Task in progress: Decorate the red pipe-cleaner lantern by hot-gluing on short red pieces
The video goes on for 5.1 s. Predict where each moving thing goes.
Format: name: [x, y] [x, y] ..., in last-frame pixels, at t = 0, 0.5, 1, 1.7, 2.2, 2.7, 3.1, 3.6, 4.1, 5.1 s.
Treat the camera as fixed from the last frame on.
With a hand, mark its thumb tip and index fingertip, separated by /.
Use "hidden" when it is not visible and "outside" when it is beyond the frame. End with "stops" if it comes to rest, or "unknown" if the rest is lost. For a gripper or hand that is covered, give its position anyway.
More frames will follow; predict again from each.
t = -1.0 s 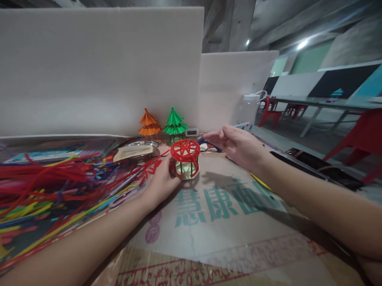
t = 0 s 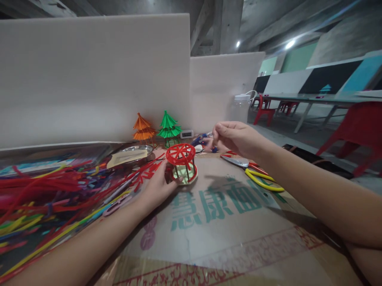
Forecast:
left hand: [183, 176]/[180, 161] [182, 177]/[179, 155] [183, 177]/[180, 156] [183, 178]/[180, 162] [183, 179]/[180, 164] [183, 179]/[181, 162] [183, 179]/[180, 164] [180, 177]/[181, 164] [174, 168]/[179, 162] [164, 169]/[168, 165]
right hand: [213, 126]/[215, 142] [195, 165]/[190, 163] [196, 173]/[185, 161] [195, 169]/[187, 159] [195, 170]/[189, 159] [196, 171]/[191, 160] [194, 170]/[186, 151] [206, 141]/[214, 153] [202, 169]/[197, 164] [205, 163]/[202, 162]

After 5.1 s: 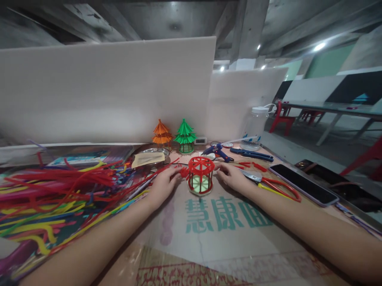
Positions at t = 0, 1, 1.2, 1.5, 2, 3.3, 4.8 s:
red pipe-cleaner lantern: [201, 176] [201, 176] [201, 176] [201, 176] [201, 175] hidden [192, 171]
blue hot glue gun: [217, 150] [217, 150] [217, 150] [217, 150] [216, 150] [232, 191] [231, 191]
left hand: [180, 174]/[183, 171] [186, 181]/[183, 189] [188, 185]/[184, 191] [186, 181]/[184, 189] [202, 187]/[195, 171] unknown
right hand: [217, 172]/[214, 172] [223, 161]/[226, 169] [230, 156]/[234, 155] [222, 160]/[225, 150] [217, 159]/[218, 152] [220, 199]/[222, 194] [219, 197]/[226, 193]

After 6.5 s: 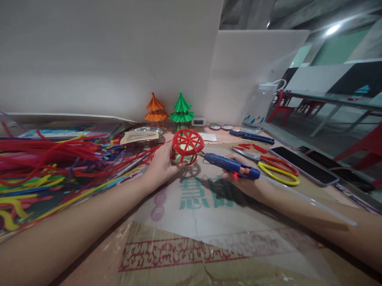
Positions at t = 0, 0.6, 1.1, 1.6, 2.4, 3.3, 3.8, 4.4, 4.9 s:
red pipe-cleaner lantern: hidden [188, 146] [189, 147] [187, 147] [188, 147] [194, 154] stops
blue hot glue gun: [232, 165] [232, 165] [233, 166] [231, 166] [233, 166] [234, 132] [215, 129] stops
short red pipe-cleaner piece: hidden hidden hidden hidden hidden hidden hidden [169, 141] [202, 177]
right hand: [219, 173]/[224, 166] [218, 173]/[224, 168] [219, 174]/[226, 169] [218, 173]/[225, 169] [219, 173]/[225, 168] [224, 134]/[225, 142] [212, 136]/[215, 135] [228, 138]/[228, 140] [212, 176]/[212, 182]

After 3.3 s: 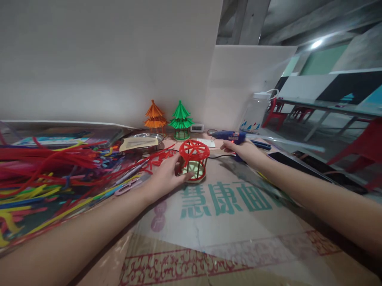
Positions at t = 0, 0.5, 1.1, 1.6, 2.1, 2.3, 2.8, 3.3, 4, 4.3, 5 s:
blue hot glue gun: [232, 137] [213, 135] stops
short red pipe-cleaner piece: hidden hidden [169, 147] [203, 184] [203, 188] [211, 179] [208, 160] stops
left hand: [193, 174]/[190, 160] [177, 161]/[174, 165] [168, 152]/[164, 160] [200, 187]/[194, 198] [198, 186]/[187, 197] [180, 158]/[172, 167] [190, 173]/[186, 153] [189, 176]/[186, 158] stops
right hand: [223, 140]/[224, 147] [210, 142]/[213, 141] [227, 144]/[226, 146] [213, 183]/[213, 189] [206, 188]/[214, 196] [212, 184]/[217, 194] [209, 164]/[214, 175] [210, 165]/[214, 177] [205, 166]/[212, 179] [205, 165]/[209, 179] [205, 165]/[204, 179]

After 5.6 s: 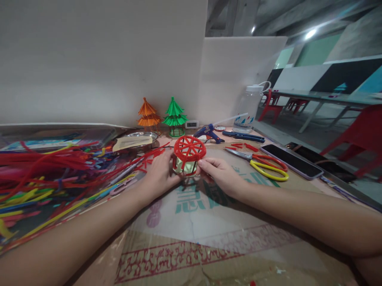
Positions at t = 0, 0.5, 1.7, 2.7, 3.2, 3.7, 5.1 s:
right hand: [196, 161]/[198, 175] [200, 156]/[200, 173] [199, 168]/[193, 156] [197, 192]/[200, 195] [196, 190]/[198, 194] [199, 189]/[199, 192] [202, 175]/[196, 164]

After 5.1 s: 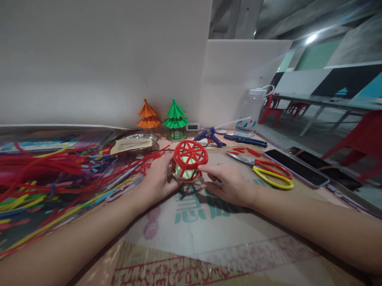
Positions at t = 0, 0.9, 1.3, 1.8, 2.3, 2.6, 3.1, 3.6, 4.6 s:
left hand: [185, 178]/[181, 158] [184, 178]/[182, 157] [185, 179]/[182, 157] [185, 179]/[182, 157] [185, 179]/[182, 157] [185, 180]/[182, 157] [185, 179]/[182, 156] [183, 178]/[183, 157] [171, 169]/[172, 169]
right hand: [204, 182]/[197, 171] [204, 183]/[198, 167] [202, 183]/[198, 166] [201, 181]/[198, 167] [203, 180]/[198, 168] [204, 179]/[197, 168] [204, 178]/[196, 166] [205, 178]/[196, 163] [197, 190]/[191, 186]

